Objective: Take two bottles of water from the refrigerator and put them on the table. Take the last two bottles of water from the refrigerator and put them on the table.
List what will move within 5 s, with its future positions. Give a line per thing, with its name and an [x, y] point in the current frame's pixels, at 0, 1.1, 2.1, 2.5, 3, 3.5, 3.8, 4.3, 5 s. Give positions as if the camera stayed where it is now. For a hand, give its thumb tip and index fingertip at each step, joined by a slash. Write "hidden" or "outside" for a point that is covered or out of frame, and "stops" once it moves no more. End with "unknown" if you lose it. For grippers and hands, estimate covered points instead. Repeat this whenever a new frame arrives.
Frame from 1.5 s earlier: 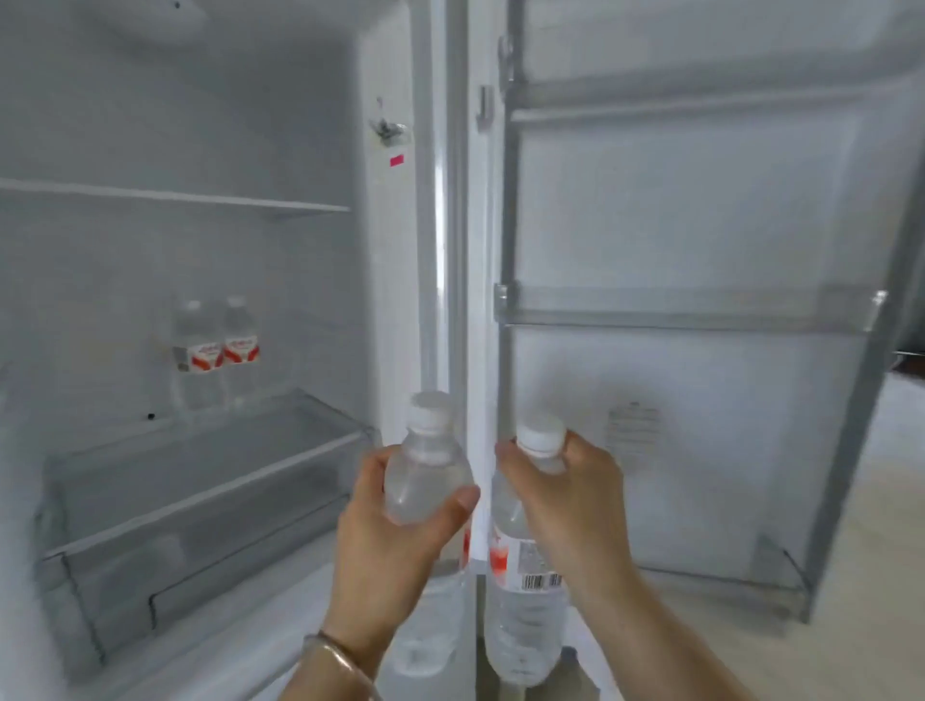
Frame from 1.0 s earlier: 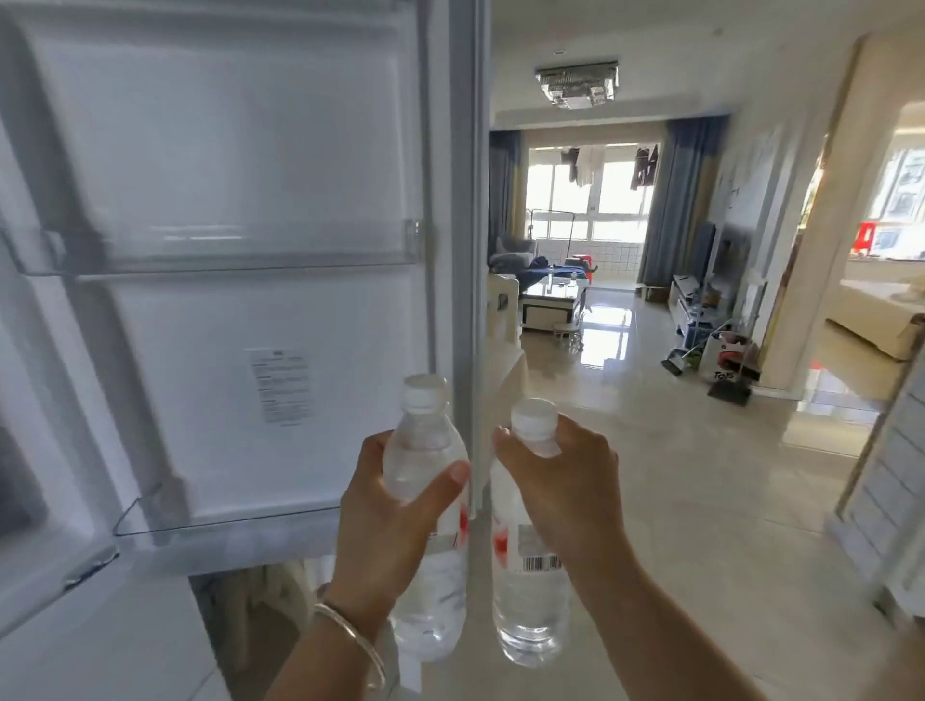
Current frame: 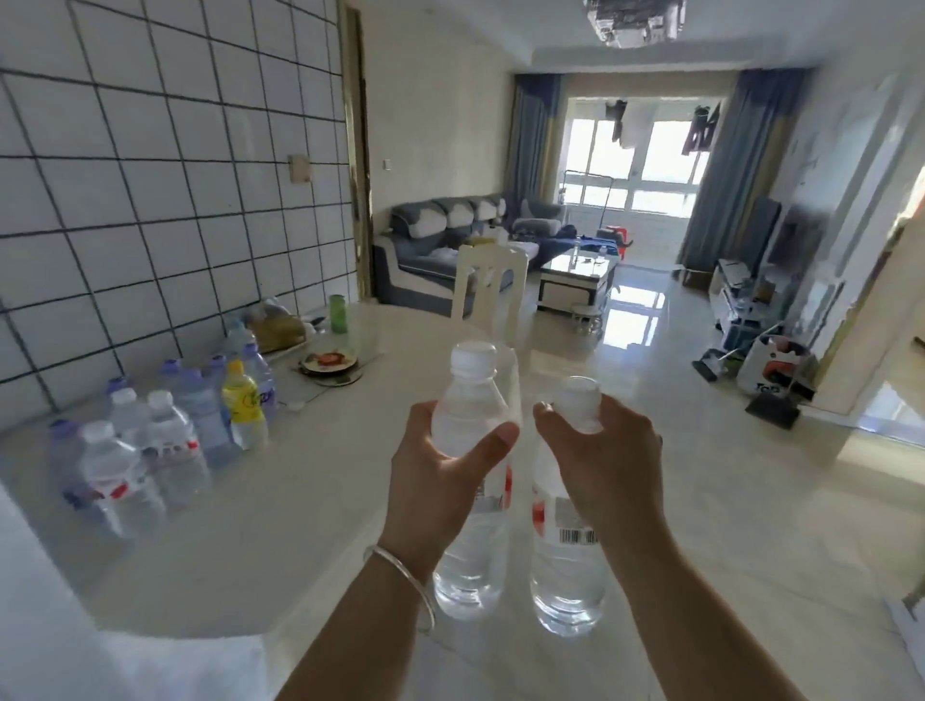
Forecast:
clear water bottle with red-white label: [471, 484] [255, 407] [233, 435] [231, 439] [227, 434] [227, 434] [227, 434] [227, 434] hidden
clear water bottle with red-white label: [569, 512] [296, 360] [270, 389] [274, 391] [282, 395] [291, 399] [291, 399] hidden hidden
left hand: [506, 426]/[467, 404] [283, 379]/[239, 376] [257, 406]/[213, 409] [256, 410]/[210, 414] [246, 398]/[181, 400] [294, 430]/[219, 447] [384, 514]/[312, 535] unknown
right hand: [533, 393]/[552, 404] [273, 345]/[284, 351] [247, 382]/[257, 375] [250, 386]/[260, 374] [263, 361]/[246, 346] [282, 415]/[242, 374] [370, 474]/[311, 439] outside unknown

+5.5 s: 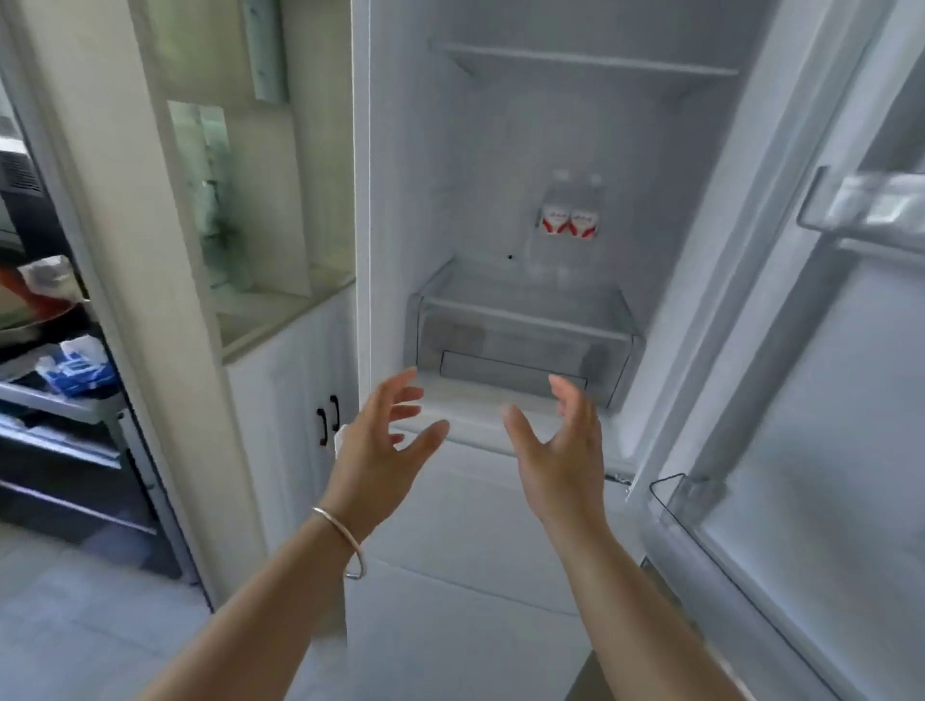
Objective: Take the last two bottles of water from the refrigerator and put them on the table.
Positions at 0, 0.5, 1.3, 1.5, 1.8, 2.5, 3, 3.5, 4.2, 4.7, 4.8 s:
clear water bottle with red-white label: [554, 223] [554, 223] [554, 223] [554, 223] [553, 227] [541, 224] [517, 245] [628, 385] hidden hidden hidden
clear water bottle with red-white label: [584, 227] [584, 227] [584, 227] [584, 227] [584, 227] [579, 216] [566, 249] [728, 481] hidden hidden hidden
left hand: [446, 422]/[421, 369] [492, 287]/[479, 258] [548, 235]/[533, 220] [552, 231]/[531, 214] [563, 235]/[544, 220] [558, 219]/[544, 228] [534, 242]/[535, 245] [647, 389]/[685, 378] unknown
right hand: [509, 405]/[547, 371] [524, 281]/[555, 267] [565, 231]/[592, 229] [570, 232]/[600, 230] [566, 229]/[594, 219] [555, 215]/[579, 214] [538, 240]/[571, 246] [678, 421]/[771, 454] unknown

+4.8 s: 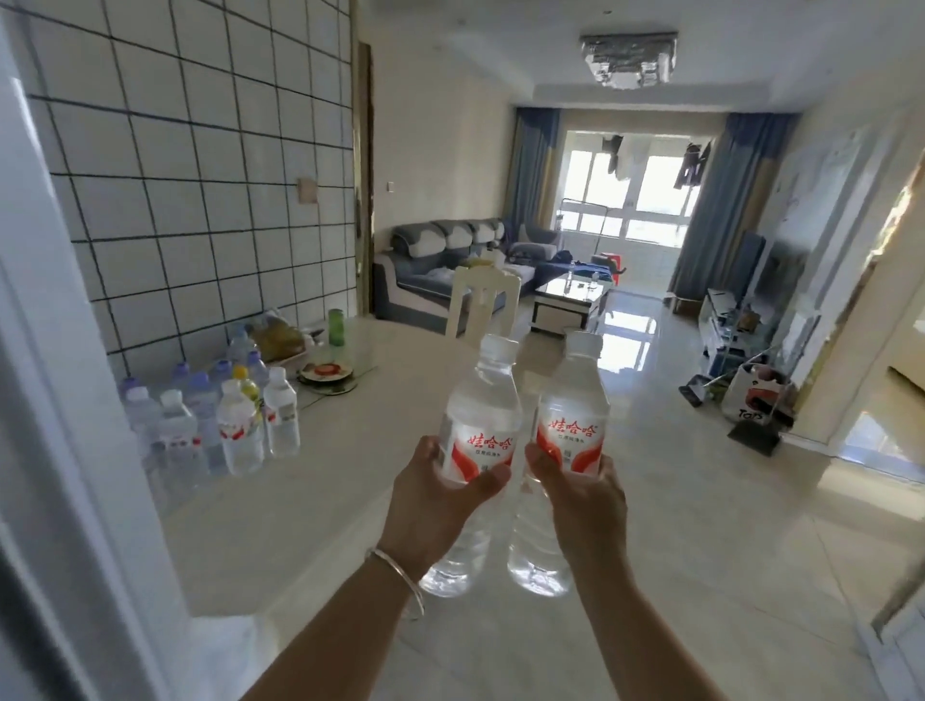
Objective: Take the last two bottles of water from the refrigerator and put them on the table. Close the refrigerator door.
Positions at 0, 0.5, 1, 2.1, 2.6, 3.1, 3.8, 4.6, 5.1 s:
clear water bottle with red-white label: [474, 464] [369, 396] [248, 405] [189, 465] [188, 469] stops
clear water bottle with red-white label: [564, 461] [429, 374] [307, 387] [241, 445] [241, 450] stops
left hand: [503, 471]/[468, 448] [392, 389]/[364, 389] [276, 395]/[238, 407] [221, 465]/[176, 460] [219, 471]/[180, 461] [228, 449]/[149, 452] [252, 414]/[225, 403] [123, 503]/outside unknown
right hand: [529, 443]/[564, 438] [406, 380]/[424, 371] [293, 397]/[310, 391] [227, 464]/[240, 440] [226, 469]/[240, 446] [262, 455]/[260, 423] [294, 435]/[266, 395] [171, 684]/[113, 546] unknown

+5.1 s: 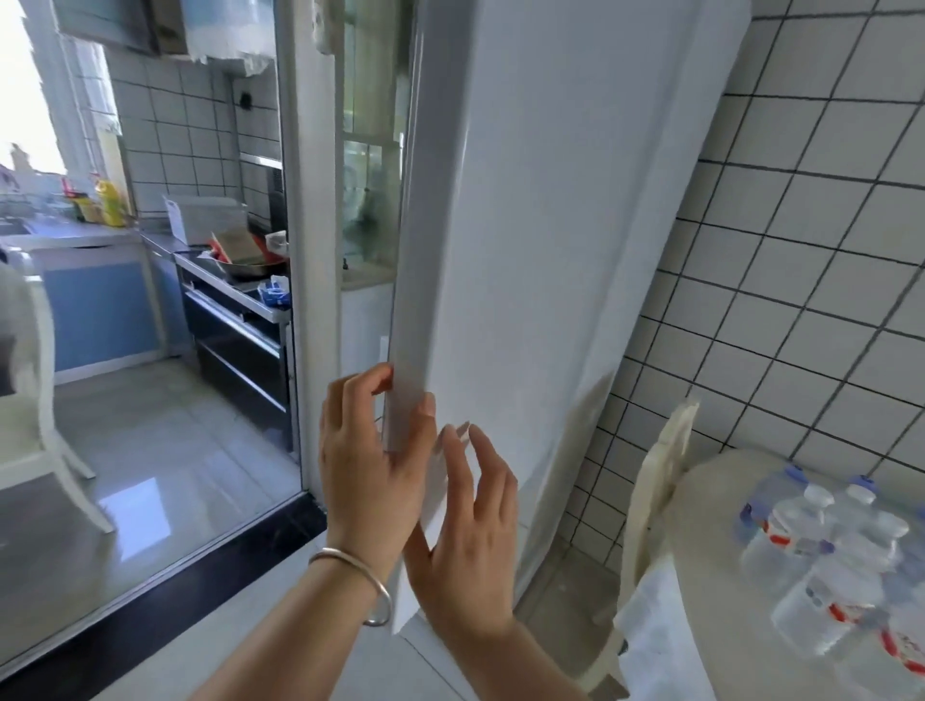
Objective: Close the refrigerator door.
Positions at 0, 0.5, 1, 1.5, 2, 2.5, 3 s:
white refrigerator door: [528, 260] [423, 193] [416, 198] [443, 203] [474, 199] [478, 200] [477, 189]
left hand: [428, 394]/[396, 366] [293, 272]/[289, 264] [318, 232]/[320, 232] [357, 228]/[355, 225] [390, 224]/[395, 226] stops
right hand: [391, 496]/[450, 422] [299, 352]/[313, 302] [324, 293]/[333, 249] [360, 284]/[368, 238] [389, 278]/[399, 237] [398, 279]/[404, 236] [391, 273]/[401, 248]

